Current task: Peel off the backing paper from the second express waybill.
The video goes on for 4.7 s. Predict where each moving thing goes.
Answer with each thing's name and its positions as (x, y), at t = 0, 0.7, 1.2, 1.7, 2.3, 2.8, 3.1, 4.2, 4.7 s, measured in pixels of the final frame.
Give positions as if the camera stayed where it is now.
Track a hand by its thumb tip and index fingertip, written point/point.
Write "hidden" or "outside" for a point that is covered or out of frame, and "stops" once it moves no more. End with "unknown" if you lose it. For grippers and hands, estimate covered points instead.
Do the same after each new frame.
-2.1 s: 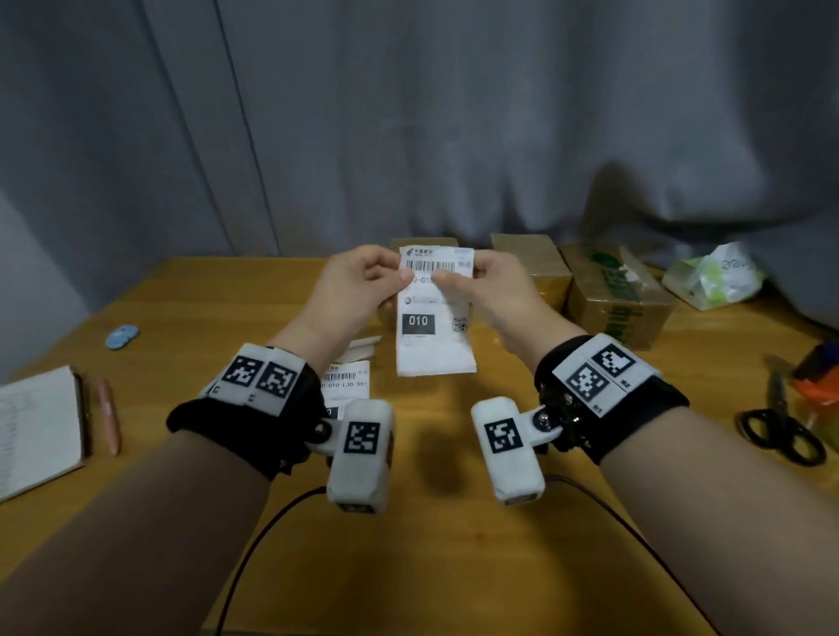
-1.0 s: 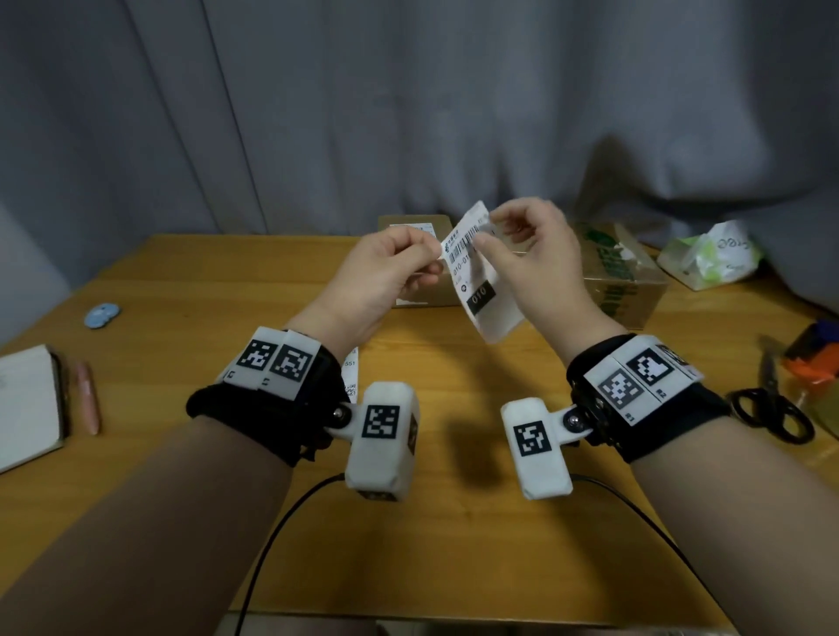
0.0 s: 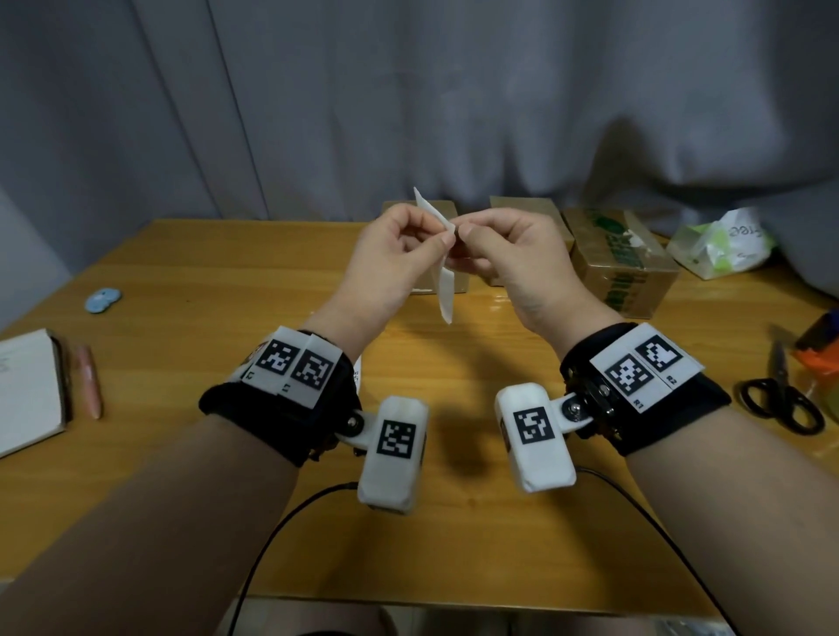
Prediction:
white express waybill with barcode: (443, 257) (445, 243) (440, 246) (432, 259) (445, 218) (448, 255) (449, 259) (444, 199) (441, 233)
left hand: (451, 234)/(446, 230) (455, 230)/(453, 229) (461, 223)/(456, 221) (450, 225)/(454, 225) (445, 211)/(438, 216) (452, 235)/(438, 255) (425, 210)/(436, 221) (429, 219)/(435, 229) (441, 224)/(444, 232)
right hand: (460, 229)/(444, 230) (464, 225)/(463, 229) (463, 223)/(457, 228) (459, 228)/(456, 232) (455, 241)/(455, 238) (450, 212)/(447, 214) (443, 213)/(445, 221) (436, 220)/(451, 186) (454, 226)/(447, 228)

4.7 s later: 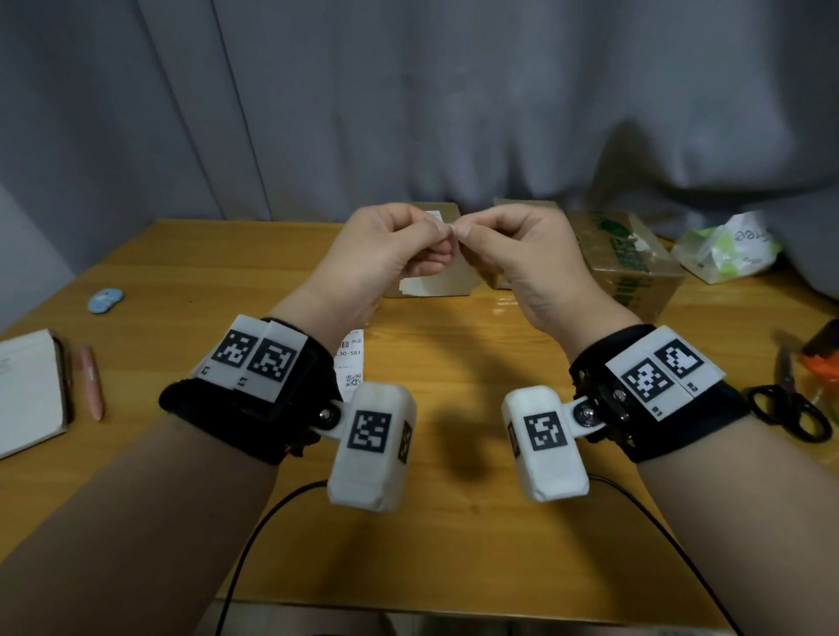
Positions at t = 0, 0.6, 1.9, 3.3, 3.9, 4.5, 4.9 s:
white express waybill with barcode: (446, 236) (430, 227) (438, 206) (457, 234) (460, 221) (456, 244) (453, 243)
white backing paper: hidden hidden hidden (447, 231) (450, 218) (428, 243) (417, 242)
left hand: (446, 228)/(449, 236) (447, 230)/(450, 245) (443, 230)/(450, 242) (438, 233)/(449, 244) (456, 224)/(460, 230) (422, 247)/(416, 248) (405, 245)/(404, 249)
right hand: (459, 229)/(452, 232) (453, 238)/(446, 238) (454, 229)/(449, 227) (465, 230)/(462, 233) (467, 217)/(464, 223) (473, 232)/(472, 236) (477, 230)/(475, 234)

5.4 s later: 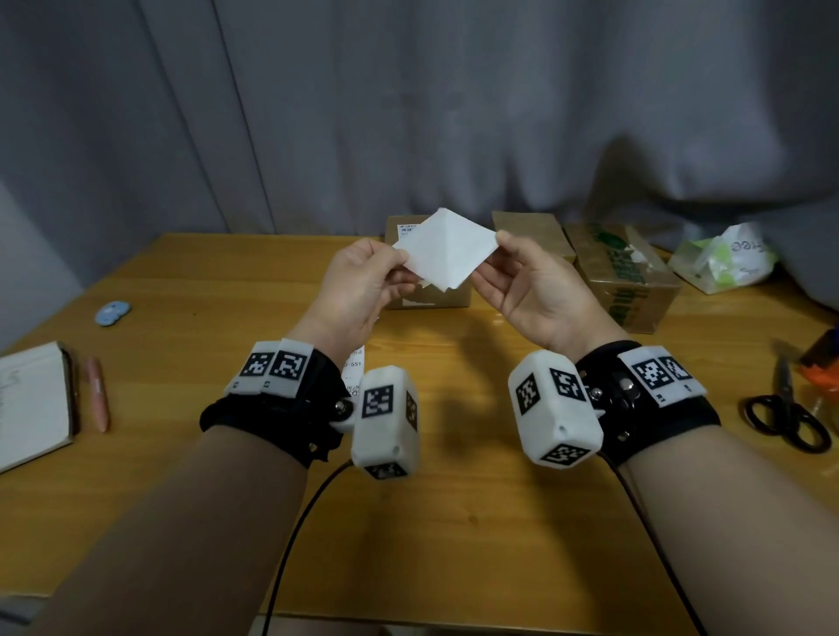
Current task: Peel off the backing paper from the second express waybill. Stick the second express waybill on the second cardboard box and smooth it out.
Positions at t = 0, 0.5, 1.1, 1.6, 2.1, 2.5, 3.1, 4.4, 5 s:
white express waybill with barcode: (465, 248) (454, 238) (459, 236) (462, 256) (479, 255) (483, 247) (481, 253) (472, 228) (522, 235)
white backing paper: (423, 248) (425, 235) (421, 239) (410, 261) (428, 248) (430, 240) (415, 251) (413, 258) (343, 283)
left hand: (405, 253)/(401, 257) (417, 234)/(433, 247) (424, 248)/(421, 260) (386, 255)/(392, 263) (402, 233)/(404, 241) (403, 229)/(411, 234) (380, 249)/(380, 253) (404, 232)/(382, 249) (321, 264)/(322, 267)
right hand: (494, 232)/(487, 234) (460, 261)/(499, 227) (462, 242)/(511, 209) (480, 257)/(512, 231) (479, 250)/(502, 239) (485, 243)/(515, 239) (491, 247)/(520, 243) (492, 217)/(526, 191) (538, 237)/(537, 238)

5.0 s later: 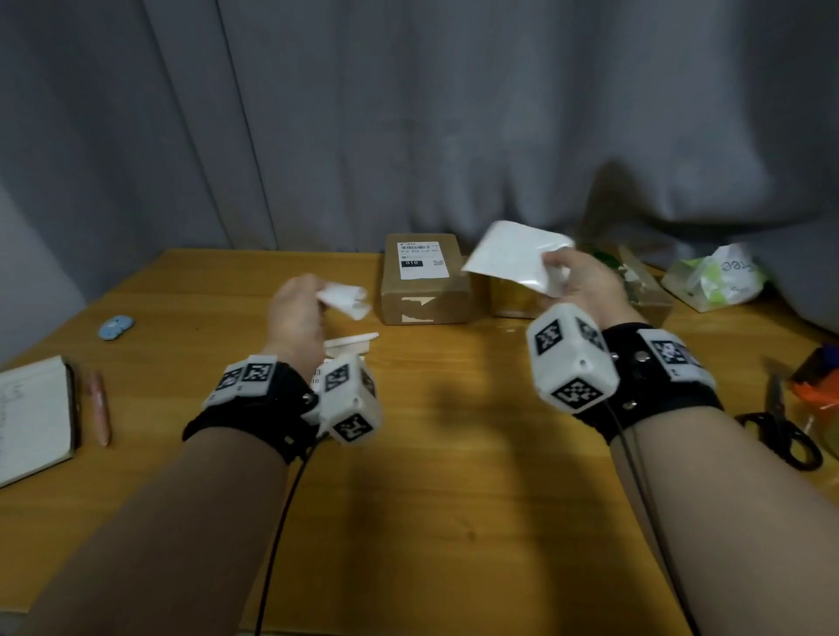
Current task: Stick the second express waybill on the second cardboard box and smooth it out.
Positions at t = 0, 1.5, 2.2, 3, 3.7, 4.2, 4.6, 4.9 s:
white express waybill with barcode: (518, 256) (589, 236) (580, 253) (577, 276) (527, 286) (536, 281) (525, 304) (519, 318)
white backing paper: (343, 300) (331, 346) stops
plain taped cardboard box: (516, 296) (536, 264) (533, 324) (522, 379) stops
left hand: (323, 282)/(324, 286) (536, 298)/(527, 240) (554, 315)/(532, 302) (558, 295)/(536, 272) (482, 271)/(470, 262) (504, 298)/(519, 274) (499, 319)/(503, 289) (499, 317)/(499, 298)
right hand: (533, 257)/(532, 258) (593, 225)/(628, 210) (588, 245)/(612, 232) (594, 263)/(590, 257) (554, 287)/(564, 226) (557, 285)/(604, 194) (538, 320)/(550, 258) (533, 324)/(544, 270)

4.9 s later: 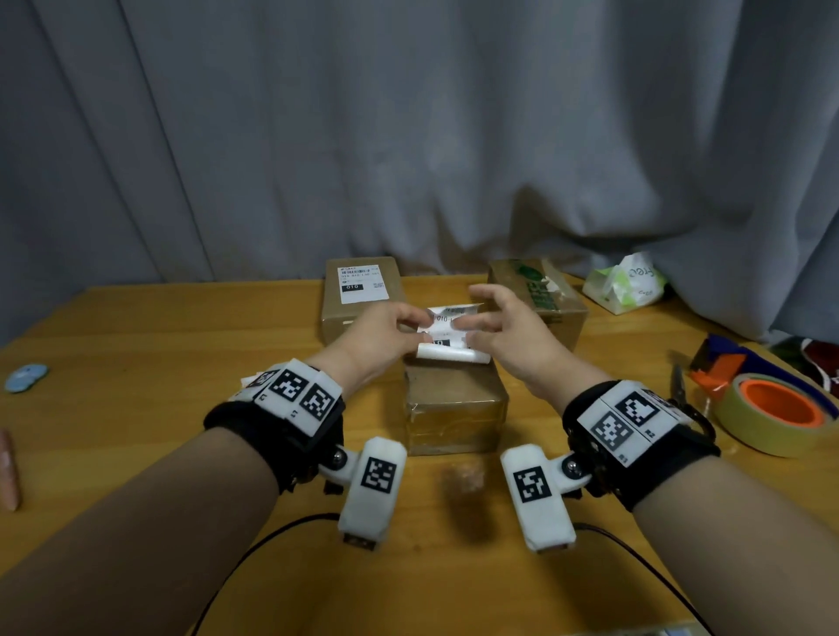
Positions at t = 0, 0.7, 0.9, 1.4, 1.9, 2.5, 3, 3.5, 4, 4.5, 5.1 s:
white express waybill with barcode: (451, 333) (445, 332) (447, 335) (448, 338) (448, 343) (449, 345) (449, 346) (444, 347) (443, 355) stops
left hand: (431, 334)/(431, 316) (423, 343)/(425, 322) (426, 344)/(428, 325) (430, 345)/(431, 328) (421, 348)/(425, 331) (424, 339)/(420, 359) (420, 331)/(422, 351) (404, 330)/(426, 348) (441, 364)/(422, 354) (438, 386)/(422, 355) (411, 369)/(418, 348)
right hand: (463, 337)/(469, 288) (459, 343)/(455, 338) (460, 345)/(459, 343) (459, 346)/(461, 338) (461, 344)/(462, 346) (480, 321)/(460, 344) (465, 328)/(461, 350) (440, 333)/(423, 361) (441, 355)/(444, 358) (444, 384)/(453, 362) (453, 419)/(441, 372)

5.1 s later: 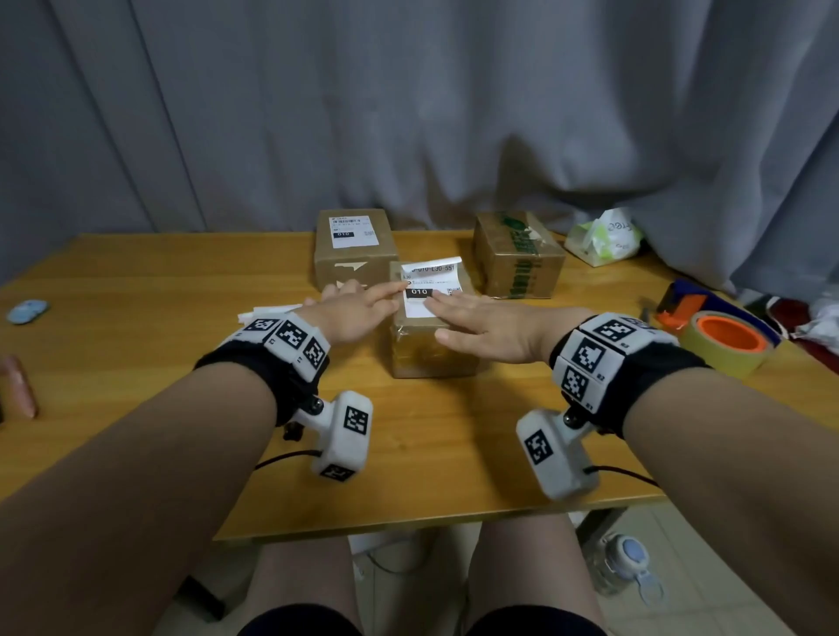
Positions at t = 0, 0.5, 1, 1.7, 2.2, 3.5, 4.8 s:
left hand: (399, 296)/(405, 281) (397, 299)/(404, 279) (428, 307)/(430, 294) (423, 306)/(422, 279) (426, 314)/(420, 262) (421, 313)/(400, 260) (434, 306)/(390, 244)
right hand: (436, 336)/(426, 300) (423, 336)/(419, 300) (449, 307)/(447, 318) (433, 299)/(423, 281) (431, 280)/(421, 265) (439, 269)/(434, 253) (434, 270)/(432, 247)

